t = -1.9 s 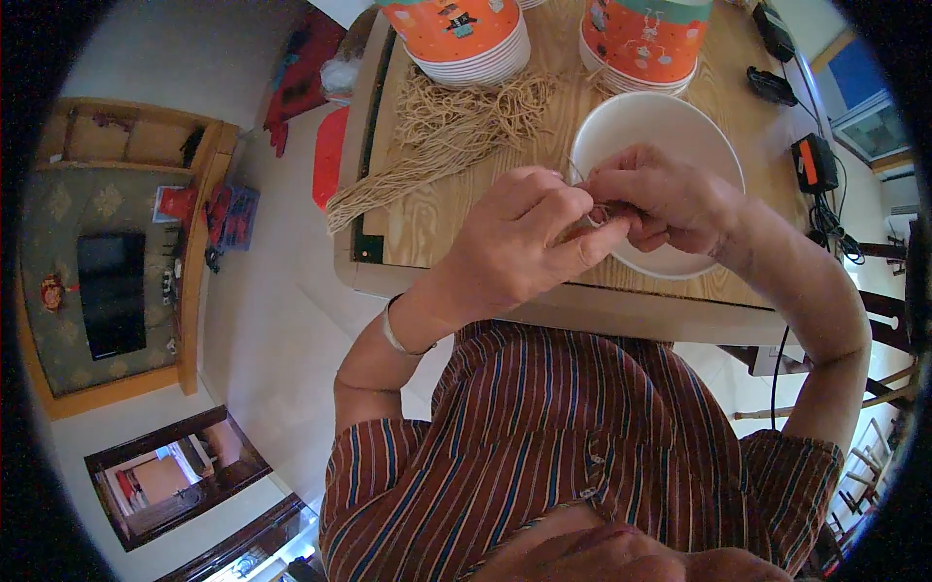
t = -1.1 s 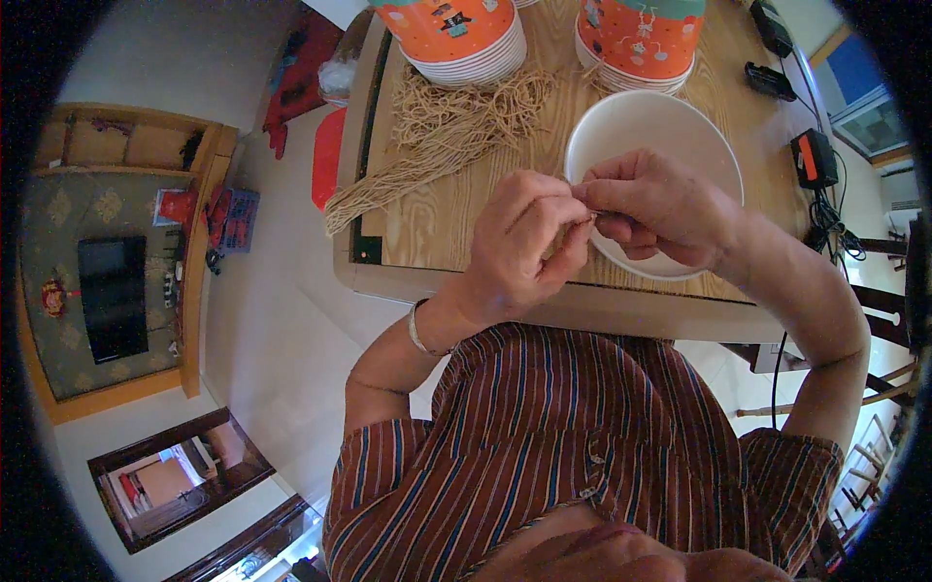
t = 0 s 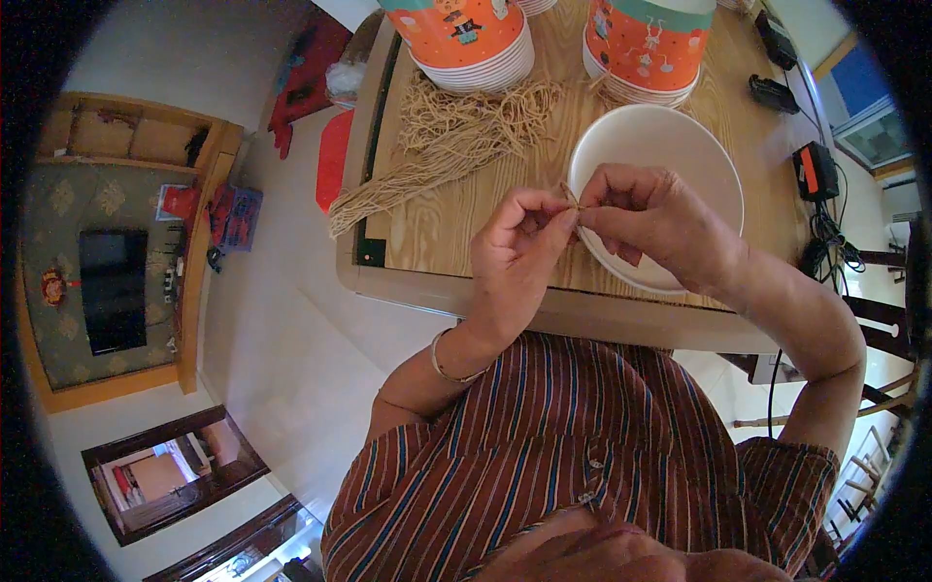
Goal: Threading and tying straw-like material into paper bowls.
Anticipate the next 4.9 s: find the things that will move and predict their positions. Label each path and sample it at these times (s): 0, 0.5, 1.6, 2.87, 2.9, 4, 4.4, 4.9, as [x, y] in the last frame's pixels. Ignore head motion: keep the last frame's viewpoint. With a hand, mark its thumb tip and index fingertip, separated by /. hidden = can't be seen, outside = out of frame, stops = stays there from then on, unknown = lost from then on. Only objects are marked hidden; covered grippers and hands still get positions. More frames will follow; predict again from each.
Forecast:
right hand: [582, 224]/[587, 228] [583, 220]/[589, 227] [587, 225]/[591, 224] [591, 226]/[592, 219] [591, 226]/[592, 218] [599, 211]/[599, 202] [593, 210]/[594, 203] [603, 226]/[603, 210]

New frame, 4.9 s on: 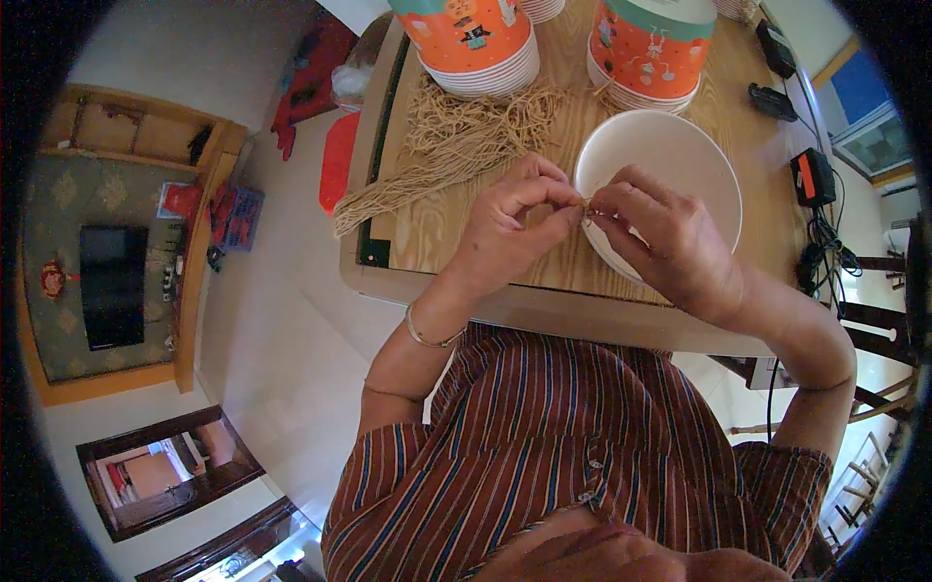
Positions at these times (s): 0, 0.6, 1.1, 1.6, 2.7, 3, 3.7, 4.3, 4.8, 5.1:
single tan straw-like strand: [587, 210] [592, 208] [597, 218] [598, 224] [594, 215] [593, 212] [601, 225] stops
left hand: [573, 219]/[577, 206] [575, 221]/[581, 207] [581, 226]/[585, 211] [586, 229]/[587, 218] [586, 222]/[584, 214] [584, 222]/[583, 214] [591, 229]/[591, 209] [587, 231]/[588, 215] stops
right hand: [607, 227]/[607, 211] [612, 244]/[607, 222] [612, 222]/[615, 223] [609, 221]/[617, 229] [608, 235]/[616, 217] [608, 238]/[615, 221] [613, 228]/[619, 228] stops

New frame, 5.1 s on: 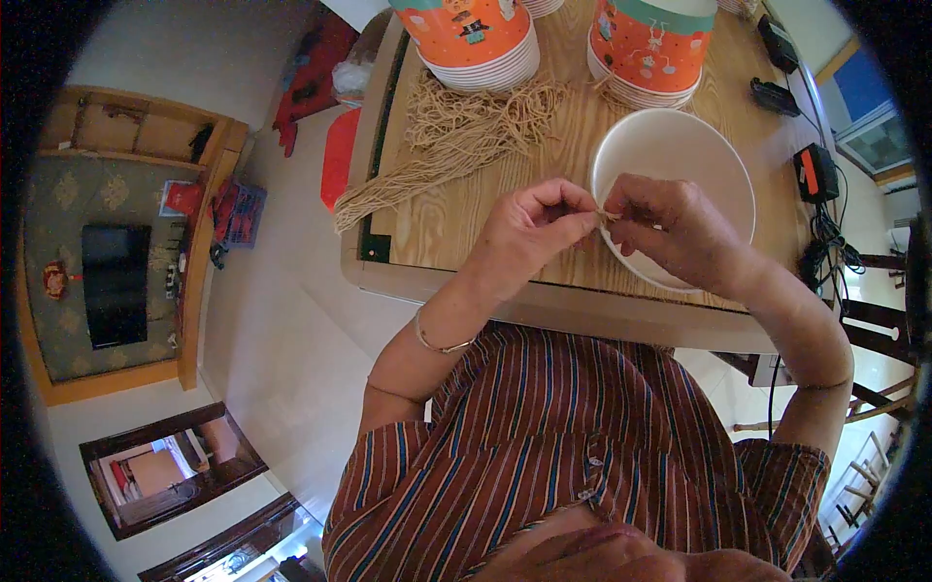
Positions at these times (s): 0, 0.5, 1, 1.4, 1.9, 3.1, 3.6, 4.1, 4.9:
right hand: [617, 234]/[616, 224] [612, 224]/[617, 210] [613, 208]/[618, 222] [615, 207]/[619, 225] [624, 176]/[626, 205] [619, 204]/[627, 225] [620, 206]/[618, 212] [619, 203]/[621, 206] [601, 210]/[606, 209]

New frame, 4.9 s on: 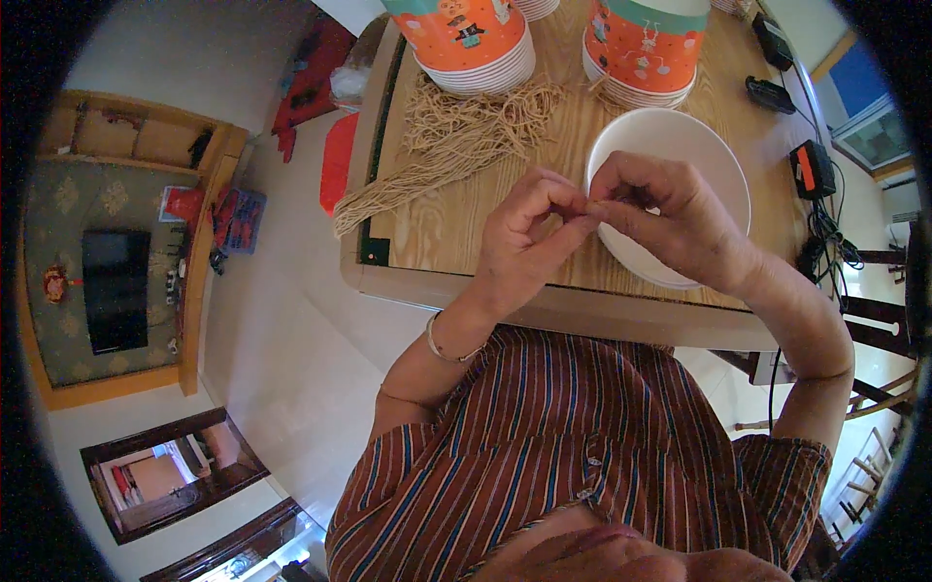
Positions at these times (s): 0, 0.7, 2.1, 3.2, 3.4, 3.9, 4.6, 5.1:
paper bowl with white interior: [667, 196] [665, 195] [665, 184] [641, 181] [626, 186] [616, 180] stops
single tan straw-like strand: [591, 210] [601, 205] [598, 218] [614, 226] [626, 215] [626, 210] [603, 161] [635, 201]
left hand: [590, 224]/[584, 214] [590, 233]/[585, 225] [574, 224]/[573, 217] [573, 210]/[583, 199] [562, 205]/[573, 193] [573, 175]/[580, 163] [486, 166]/[496, 150] [589, 152]/[602, 136]
right hand: [597, 210]/[603, 209] [617, 185]/[612, 152] [607, 196]/[601, 173] [666, 274]/[661, 264] [690, 265]/[685, 258] [683, 207]/[651, 170] [707, 176]/[700, 178] [604, 158]/[581, 90]

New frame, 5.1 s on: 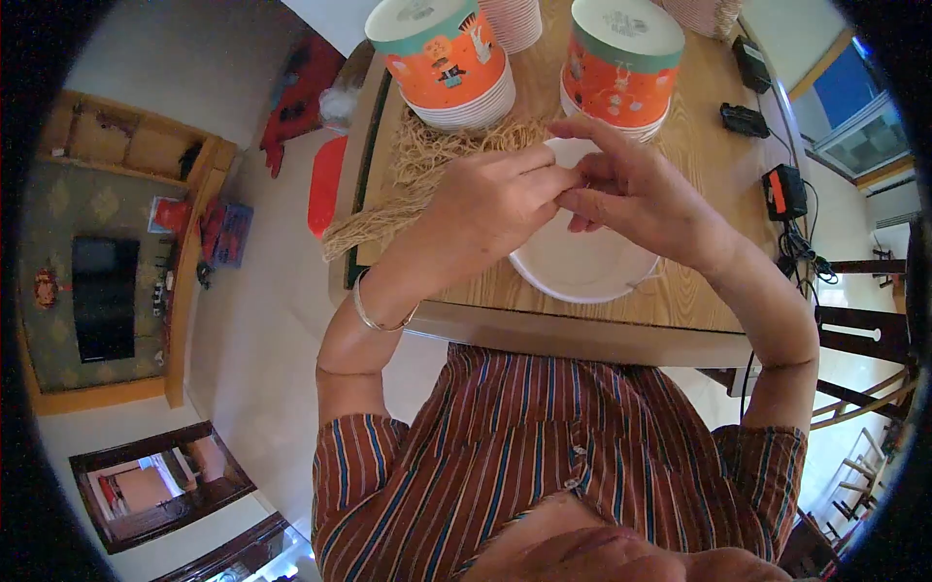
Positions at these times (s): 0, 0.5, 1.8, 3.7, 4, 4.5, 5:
paper bowl with white interior: [585, 218] [585, 218] [583, 229] [645, 269] stops
single tan straw-like strand: [599, 242] [578, 191] [587, 237] [588, 224] [584, 231] [586, 241] [587, 244]
left hand: [558, 197]/[570, 182] [531, 184]/[537, 172] [518, 206]/[509, 166] [566, 230]/[565, 232] [567, 239]/[573, 228] [569, 247]/[575, 239] [575, 251]/[577, 243]
right hand: [570, 203]/[553, 136] [592, 201]/[589, 203] [595, 180]/[590, 193] [594, 230]/[595, 224] [597, 242]/[601, 226] [602, 259]/[610, 243] [612, 270]/[600, 251]

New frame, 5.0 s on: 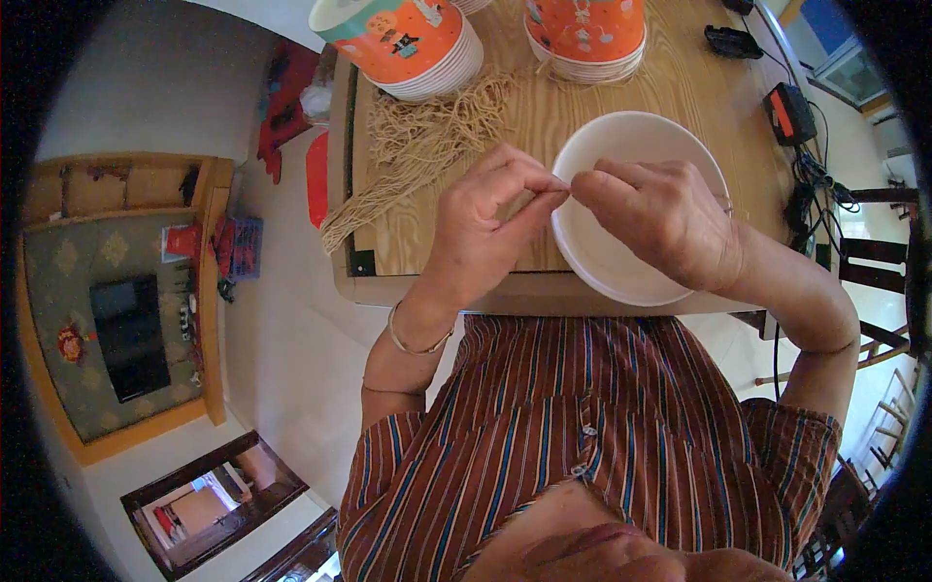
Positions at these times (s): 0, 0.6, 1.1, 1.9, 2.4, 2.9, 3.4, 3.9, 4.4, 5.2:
single tan straw-like strand: [571, 189] [614, 235] [602, 238] [596, 237] [593, 237] [590, 235] [587, 234] [584, 234] [582, 232] [555, 211]
left hand: [559, 199]/[559, 189] [523, 193]/[530, 182] [537, 212]/[535, 189] [540, 219]/[540, 191] [539, 218]/[538, 195] [535, 218]/[534, 197] [533, 215]/[532, 201] [530, 214]/[526, 204] [532, 212]/[533, 196] [509, 197]/[511, 192]
right hand: [604, 214]/[586, 195] [582, 205]/[583, 209] [576, 217]/[577, 223] [571, 216]/[571, 224] [568, 214]/[569, 223] [566, 211]/[569, 220] [561, 213]/[567, 221] [556, 216]/[561, 223] [554, 215]/[559, 222] [557, 227]/[556, 221]

